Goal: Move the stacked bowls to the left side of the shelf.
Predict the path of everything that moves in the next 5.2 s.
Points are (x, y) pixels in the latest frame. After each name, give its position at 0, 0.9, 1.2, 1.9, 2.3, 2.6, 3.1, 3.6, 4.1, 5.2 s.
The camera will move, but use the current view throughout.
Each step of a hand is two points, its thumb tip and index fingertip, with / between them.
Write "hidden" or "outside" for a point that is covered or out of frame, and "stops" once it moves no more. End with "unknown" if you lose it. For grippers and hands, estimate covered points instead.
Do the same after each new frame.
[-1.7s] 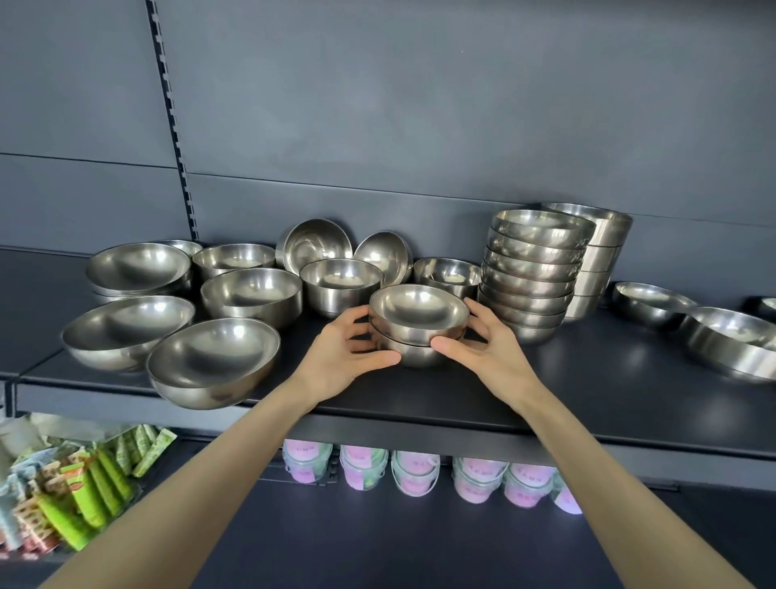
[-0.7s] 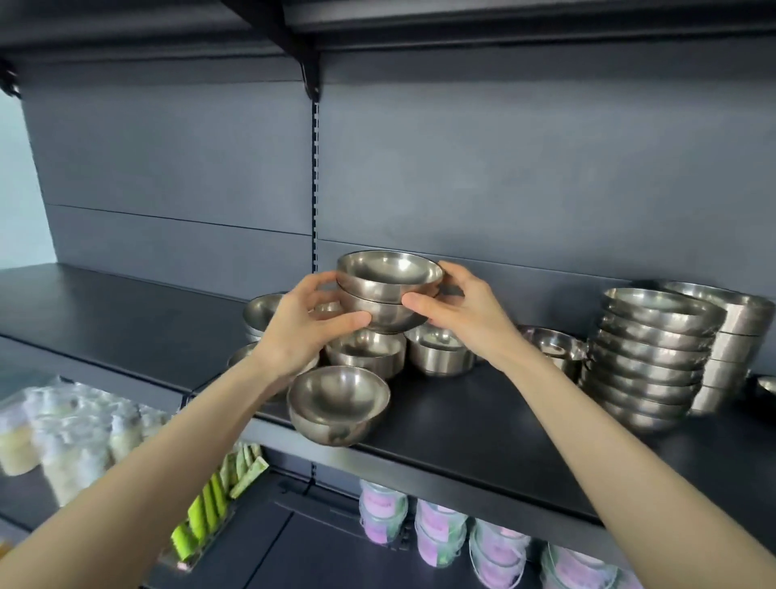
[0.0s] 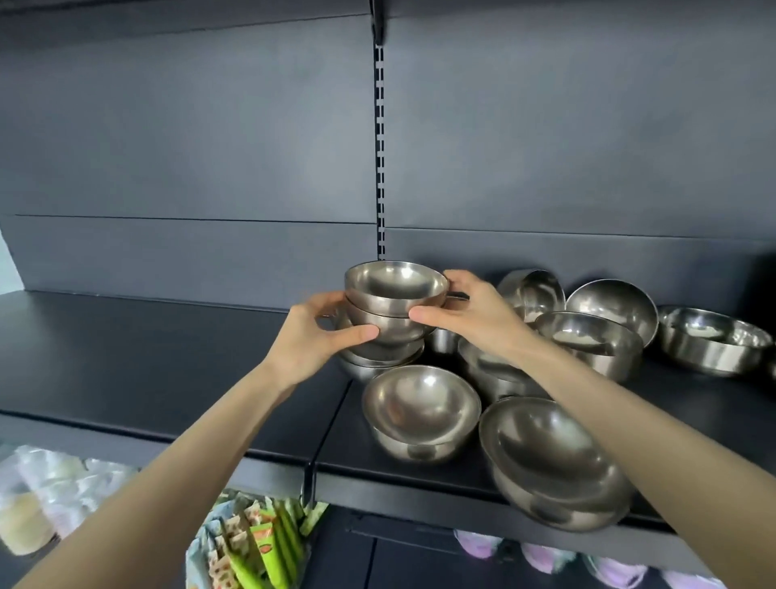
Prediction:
pair of nested round steel bowls: (395, 300) (373, 316) (372, 317) (372, 316) (373, 316) (373, 317) (356, 259) (355, 250) (360, 269) (359, 277)
second pair of nested round steel bowls: (381, 353) (381, 353) (381, 353) (381, 353) (381, 353) (375, 364) (357, 308) (356, 292) (362, 308) (364, 308)
left hand: (377, 329)/(363, 297) (363, 366)/(351, 316) (362, 363)/(353, 324) (362, 364)/(356, 319) (360, 376)/(353, 327) (362, 379)/(352, 329) (338, 316)/(327, 268) (344, 300)/(331, 262) (352, 318)/(341, 282) (356, 349)/(362, 307)
right hand: (407, 317)/(424, 289) (404, 347)/(406, 305) (405, 347)/(405, 304) (400, 347)/(407, 305) (406, 358)/(412, 323) (398, 360)/(412, 319) (377, 301)/(394, 264) (375, 285)/(387, 256) (379, 303)/(389, 278) (422, 336)/(432, 300)

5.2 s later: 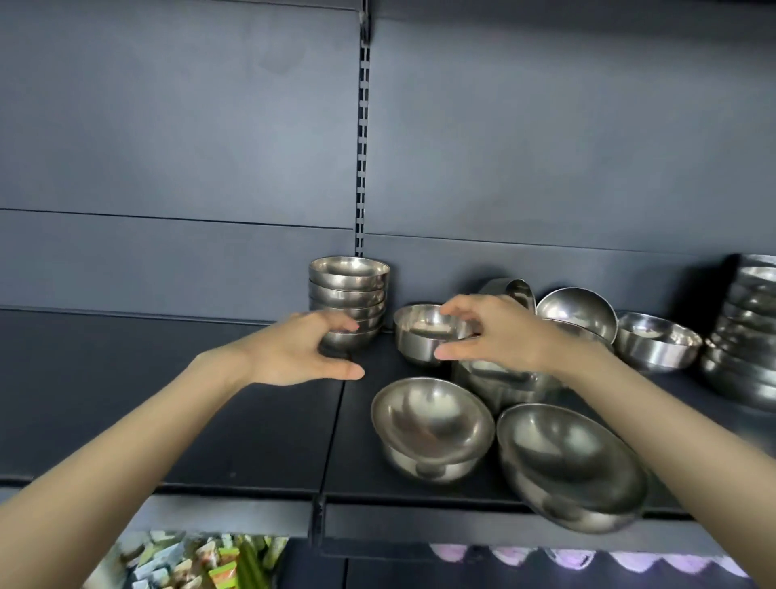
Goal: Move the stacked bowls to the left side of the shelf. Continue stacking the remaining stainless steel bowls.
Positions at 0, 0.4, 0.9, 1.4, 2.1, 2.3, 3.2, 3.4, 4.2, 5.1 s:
round steel bowl: (432, 426) (435, 429) (425, 416) (357, 262) (351, 260) (349, 259) (356, 263) stops
round steel bowl: (571, 465) (571, 465) (571, 465) (571, 465) (571, 465) (571, 465) (571, 465) (571, 465) (571, 465) (528, 451)
left hand: (364, 368)/(360, 321) (409, 488)/(393, 393) (402, 470)/(386, 385) (332, 291)/(312, 252) (335, 287)/(323, 254) (333, 290)/(320, 256) (338, 270)/(334, 228) (388, 269)/(386, 220) (677, 398)/(653, 323) (669, 532)/(524, 423)
right hand: (432, 351)/(435, 313) (472, 477)/(465, 408) (454, 467)/(445, 401) (370, 279)/(392, 234) (365, 271)/(384, 243) (362, 271)/(381, 244) (409, 276)/(418, 239) (470, 279)/(477, 238) (753, 412)/(733, 350) (697, 511)/(615, 406)

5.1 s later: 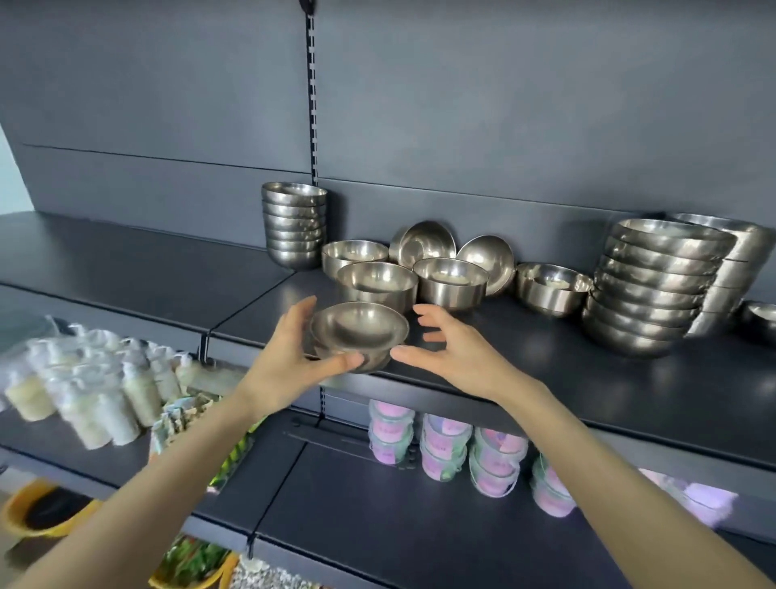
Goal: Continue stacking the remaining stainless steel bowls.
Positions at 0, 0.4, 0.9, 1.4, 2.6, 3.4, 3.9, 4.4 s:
round steel bowl: (359, 335) (353, 328) (296, 233) (284, 169) (291, 183) stops
straight-sided steel bowl: (377, 285) (377, 285) (377, 285) (377, 285) (377, 285) (377, 285) (373, 288) (360, 276)
left hand: (362, 360)/(324, 297) (353, 349)/(324, 301) (278, 257)/(258, 217) (263, 186)/(253, 158) (268, 189)/(275, 188) (289, 219)/(290, 203) (350, 302)/(351, 267) (339, 302)/(331, 263)
right hand: (389, 353)/(408, 302) (384, 332)/(385, 300) (316, 234)/(325, 213) (289, 176)/(295, 163) (295, 188)/(302, 183) (351, 227)/(366, 203) (378, 285)/(397, 262) (369, 299)/(377, 275)

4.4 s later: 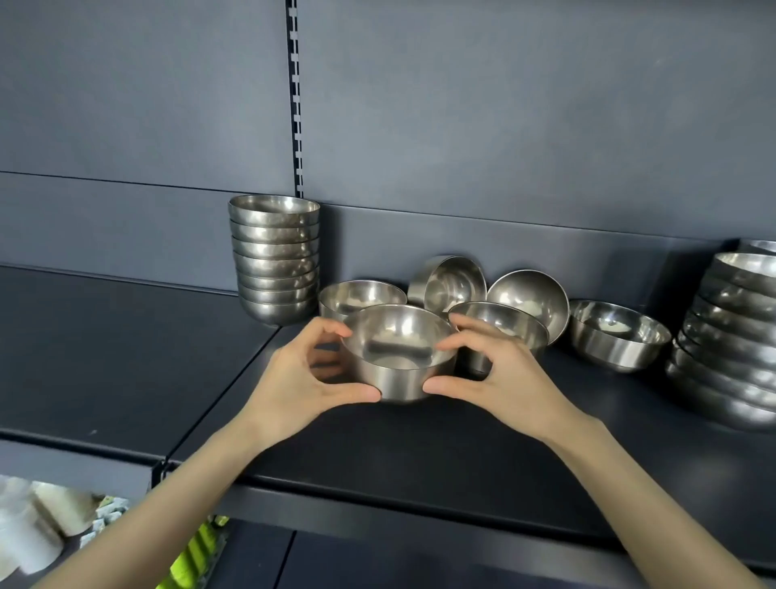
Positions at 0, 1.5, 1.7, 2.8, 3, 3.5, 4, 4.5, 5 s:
straight-sided steel bowl: (398, 351) (361, 291) (361, 291) (386, 309) stops
straight-sided steel bowl: (447, 283) (447, 283) (435, 295) (368, 260) (373, 266) (389, 264) (400, 269) stops
left hand: (377, 400)/(355, 335) (345, 318)/(315, 265) (345, 317)/(323, 268) (352, 327)/(337, 273) (356, 329)/(343, 276) (372, 322)/(354, 260) (367, 337)/(355, 321) (520, 380)/(476, 297) (528, 376)/(448, 297)
right hand: (425, 394)/(426, 351) (413, 273)/(429, 262) (422, 270)/(435, 267) (396, 265)/(381, 260) (402, 273)/(386, 264) (389, 282)/(437, 247) (457, 309)/(472, 279) (546, 330)/(555, 307) (571, 329)/(576, 302)

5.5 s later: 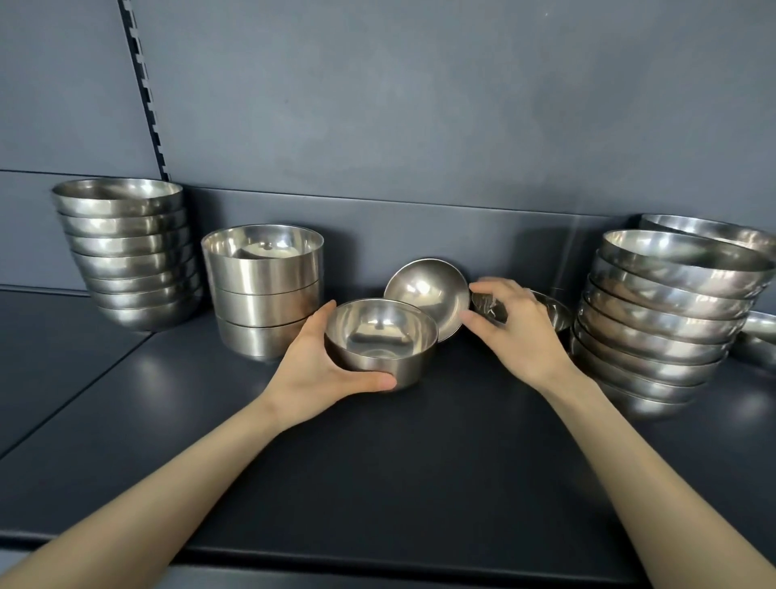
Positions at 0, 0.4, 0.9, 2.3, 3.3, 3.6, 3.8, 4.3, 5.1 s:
straight-sided steel bowl: (381, 342) (358, 299) (253, 188) (254, 223) (254, 223) (254, 223) (254, 223) (254, 223) hidden
small round steel bowl: (427, 296) (425, 319) (425, 319) (425, 319) (415, 330) (415, 350) (433, 355) (662, 445) outside
left hand: (396, 383)/(337, 294) (372, 343)/(313, 251) (255, 225)/(214, 148) (265, 272)/(253, 243) (398, 357)/(381, 341) (390, 383)/(373, 324) (401, 398)/(396, 338) (611, 537)/(561, 368) outside
right hand: (458, 313)/(465, 287) (419, 295)/(412, 255) (311, 223)/(328, 165) (367, 277)/(375, 238) (438, 359)/(447, 333) (441, 386)/(450, 335) (465, 396)/(482, 326) (774, 577)/(767, 428) outside

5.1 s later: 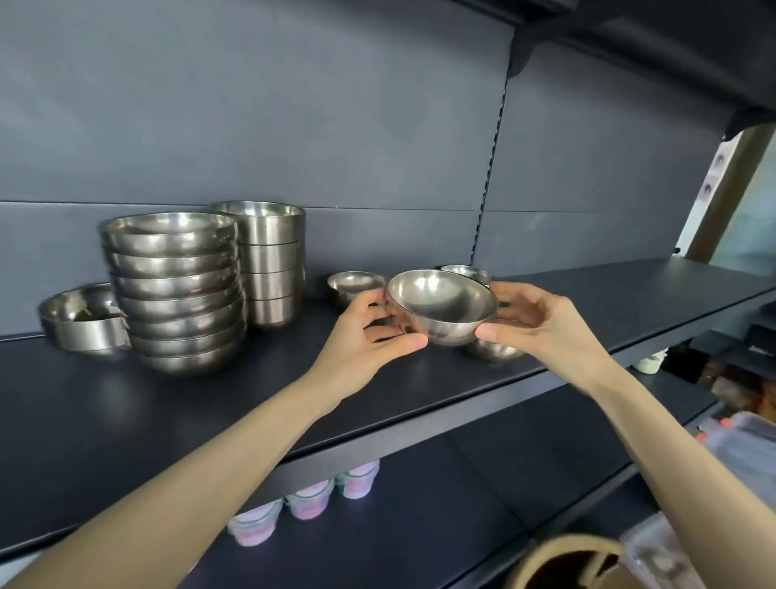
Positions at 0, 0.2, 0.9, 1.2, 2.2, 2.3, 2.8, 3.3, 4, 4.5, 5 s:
small round steel bowl: (440, 306) (482, 303) (503, 318) (505, 318) (518, 259) (514, 261) (503, 279) (505, 266) (402, 224) (374, 243) (372, 250)
small round steel bowl: (495, 350) (495, 350) (495, 350) (497, 353) (505, 292) (504, 292) (498, 309) (496, 296) (394, 253) (366, 272) (365, 281)
small round steel bowl: (503, 305) (503, 305) (503, 305) (503, 305) (503, 305) (503, 305) (503, 305) (502, 304) (404, 264) (378, 279) (374, 285)
left hand: (424, 341)/(404, 292) (470, 329)/(457, 294) (501, 339)/(477, 319) (500, 353)/(475, 319) (511, 297)/(486, 283) (499, 300)/(490, 287) (492, 308)/(487, 297) (484, 302)/(481, 290) (388, 262)/(381, 242) (365, 276)/(357, 267) (363, 279)/(353, 270)
right hand: (477, 334)/(482, 290) (518, 328)/(521, 292) (533, 334)/(525, 305) (530, 341)/(528, 309) (538, 282)/(537, 258) (531, 283)/(532, 260) (522, 301)/(525, 281) (523, 288)/(519, 270) (420, 243)/(418, 228) (393, 260)/(387, 248) (395, 265)/(382, 251)

